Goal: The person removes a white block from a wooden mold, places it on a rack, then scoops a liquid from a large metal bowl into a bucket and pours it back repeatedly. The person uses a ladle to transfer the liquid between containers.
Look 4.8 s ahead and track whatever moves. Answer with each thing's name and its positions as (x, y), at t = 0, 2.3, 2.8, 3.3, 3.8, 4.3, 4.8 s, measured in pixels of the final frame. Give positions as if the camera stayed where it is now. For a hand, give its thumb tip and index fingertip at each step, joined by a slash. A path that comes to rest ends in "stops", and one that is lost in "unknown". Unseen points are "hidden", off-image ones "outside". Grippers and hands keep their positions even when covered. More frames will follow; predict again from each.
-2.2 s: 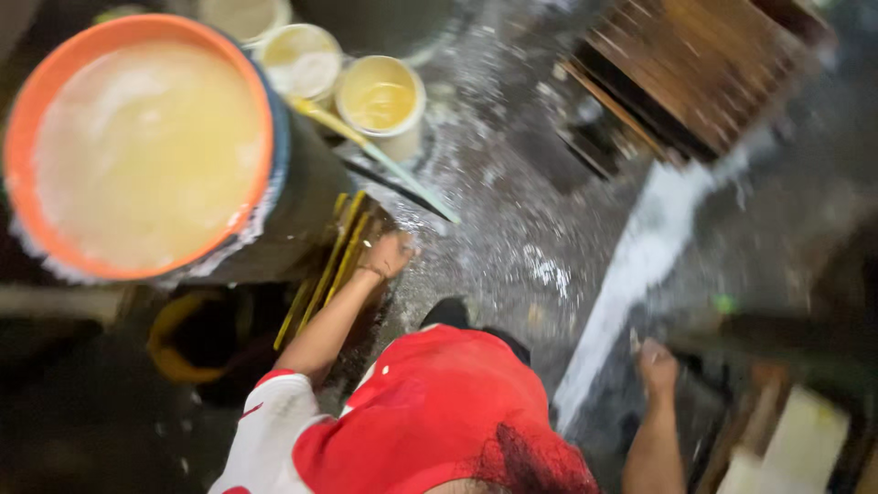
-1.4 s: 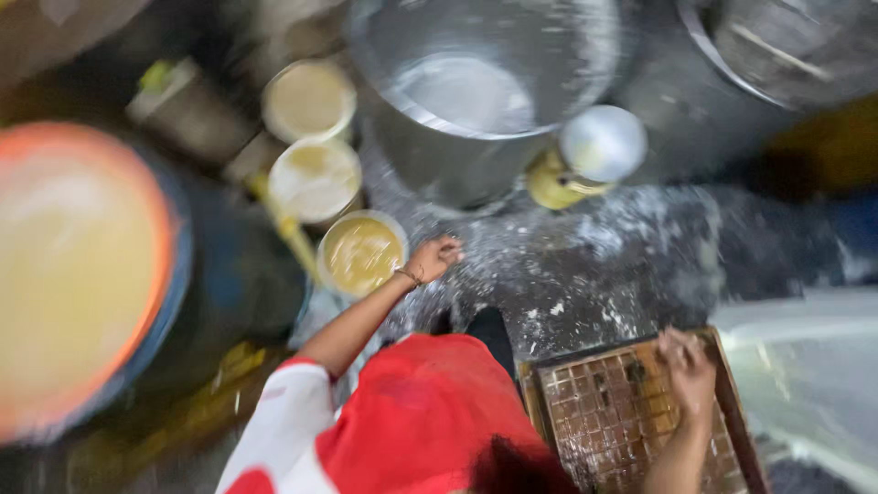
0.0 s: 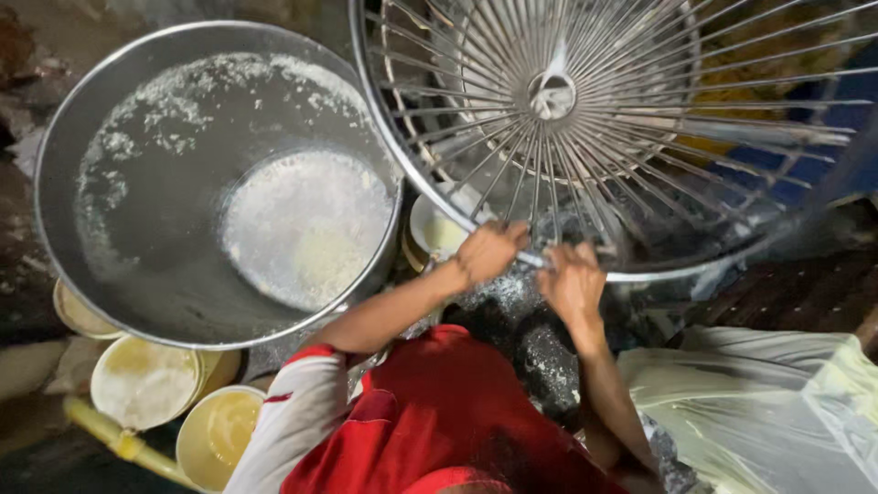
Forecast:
large round steel wire basket: (569, 96) (202, 144) (219, 186) (258, 208) (266, 211) stops
left hand: (508, 252)/(513, 247) (98, 422)/(104, 432) (42, 421)/(71, 434) outside/(13, 371) (7, 416)/outside (349, 452)/(353, 461) outside

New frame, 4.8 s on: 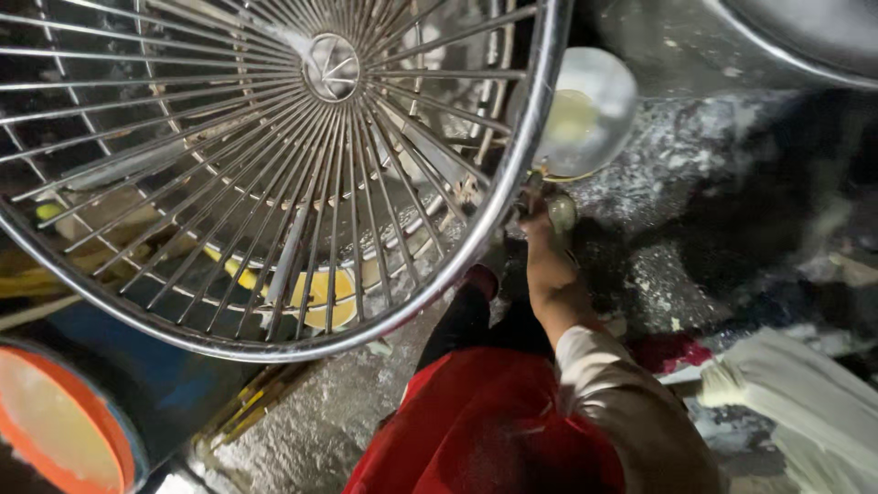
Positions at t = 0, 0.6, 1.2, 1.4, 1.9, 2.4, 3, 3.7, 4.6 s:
wide metal ladle with short handle: (582, 118) (730, 201) outside outside outside outside outside outside outside
left hand: (409, 401)/(413, 400) (439, 295)/(440, 289) outside/(628, 6) outside outside/(575, 21) outside/(673, 37) outside (836, 22)/(794, 15) (656, 32)/(603, 21)
right hand: (503, 176)/(519, 168) (696, 296)/(744, 277) outside outside outside outside outside outside outside

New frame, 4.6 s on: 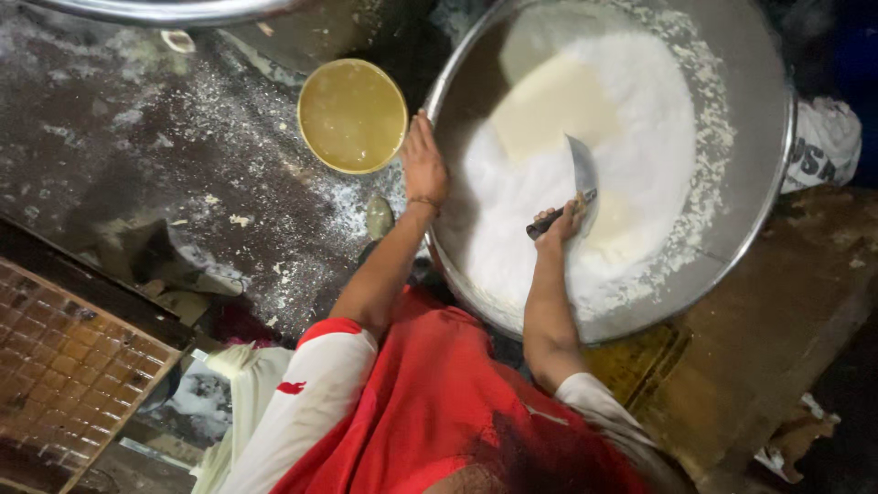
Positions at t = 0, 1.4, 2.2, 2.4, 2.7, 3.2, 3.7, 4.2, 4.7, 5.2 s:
wide metal ladle with short handle: (582, 178) (628, 198) (563, 147) (535, 115) (512, 126) (600, 173) (625, 222) (566, 146) (515, 115) (584, 162)
left hand: (429, 154)/(416, 111) (438, 146)/(395, 107) (440, 180)/(421, 134) (439, 177)/(419, 130) (438, 171)/(405, 122) (413, 155)/(397, 105) (429, 173)/(404, 126) (441, 179)/(420, 136) (435, 171)/(405, 123) (416, 152)/(395, 106)
right hand: (578, 196)/(572, 198) (618, 225)/(644, 203) (561, 171)/(556, 176) (537, 143)/(535, 148) (509, 153)/(526, 131) (592, 206)/(614, 178) (610, 245)/(628, 244) (563, 174)/(554, 183) (516, 148)/(532, 128) (590, 203)/(609, 175)

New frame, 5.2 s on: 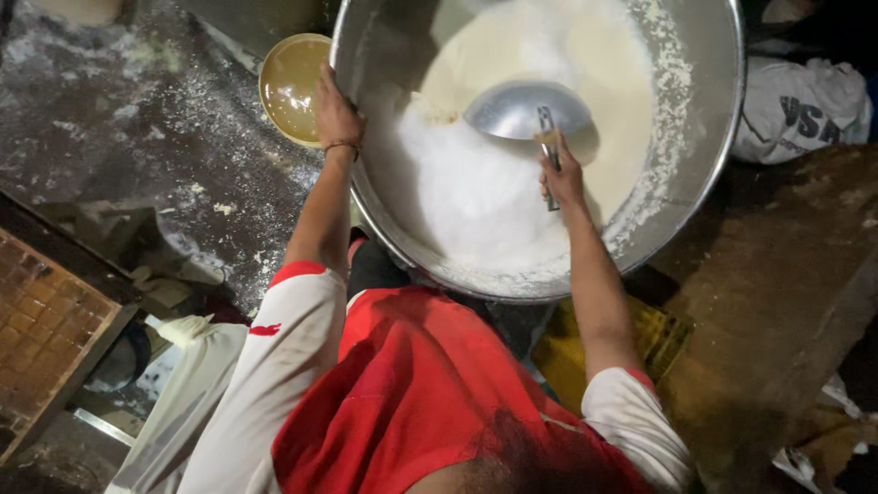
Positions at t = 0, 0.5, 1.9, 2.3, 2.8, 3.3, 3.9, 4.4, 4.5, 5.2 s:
wide metal ladle with short handle: (530, 114) (585, 187) (488, 102) (583, 145) (539, 159) (470, 67) (480, 104) (585, 167) (586, 182) (484, 87)
left hand: (351, 106)/(320, 53) (361, 120)/(336, 76) (352, 99)/(320, 49) (353, 105)/(324, 57) (373, 122)/(341, 83) (371, 117)/(342, 77) (350, 100)/(322, 52) (355, 107)/(325, 63) (361, 118)/(332, 73) (378, 128)/(344, 80)
right hand: (539, 157)/(558, 127) (568, 213)/(596, 213) (503, 148)/(516, 114) (577, 188)/(604, 163) (531, 185)/(527, 190) (473, 105)/(478, 112) (497, 149)/(511, 118) (580, 201)/(607, 184) (573, 210)/(604, 206) (485, 119)/(487, 127)

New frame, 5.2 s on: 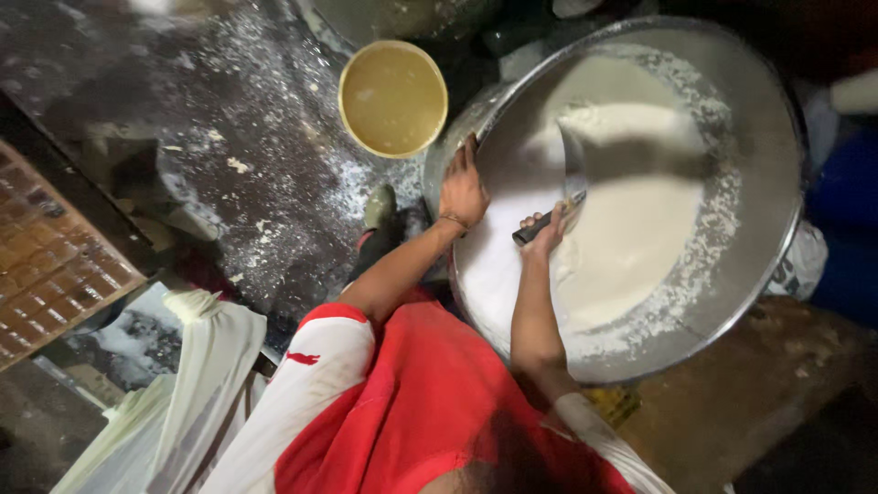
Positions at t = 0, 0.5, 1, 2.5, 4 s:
wide metal ladle with short handle: (572, 170) (551, 180) (633, 266) (557, 198) (591, 183)
left hand: (475, 183)/(465, 132) (469, 162)/(449, 102) (479, 161)/(480, 106) (476, 161)/(474, 111) (485, 182)/(475, 138)
right hand: (564, 200)/(558, 204) (545, 210)/(559, 190) (614, 289)/(644, 272) (550, 235)/(573, 209) (580, 210)/(577, 208)

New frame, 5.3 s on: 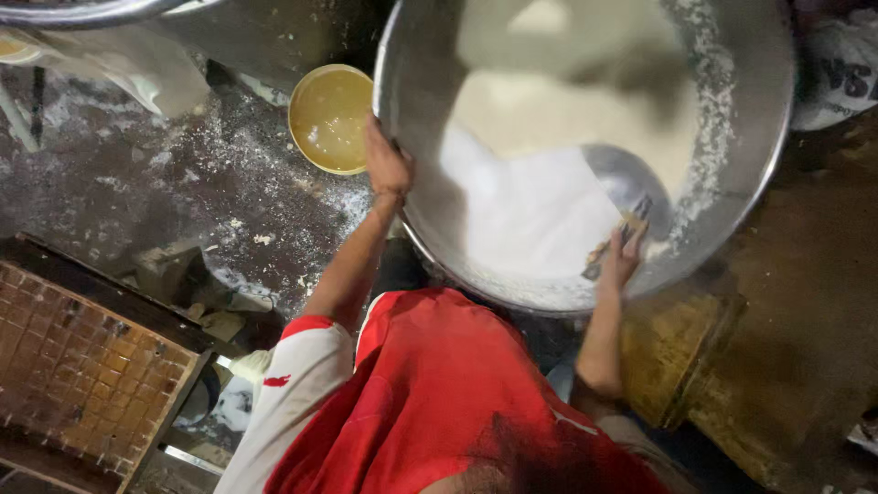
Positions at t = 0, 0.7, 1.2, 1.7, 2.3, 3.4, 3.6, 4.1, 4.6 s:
wide metal ladle with short handle: (627, 195) (511, 104) (486, 130) (576, 162) (560, 247) outside (722, 483) outside outside
left hand: (394, 143)/(367, 107) (406, 145)/(374, 110) (357, 217)/(348, 208) (359, 324)/(348, 328) (345, 278)/(340, 282) (437, 309)/(423, 310) (518, 347)/(511, 340) (608, 333)/(599, 337) (601, 373)/(586, 372)
right hand: (615, 226)/(641, 216) (514, 135)/(515, 141) (496, 166)/(510, 126) (583, 208)/(602, 170) (569, 289)/(590, 257) outside (645, 482)/(623, 461) outside outside

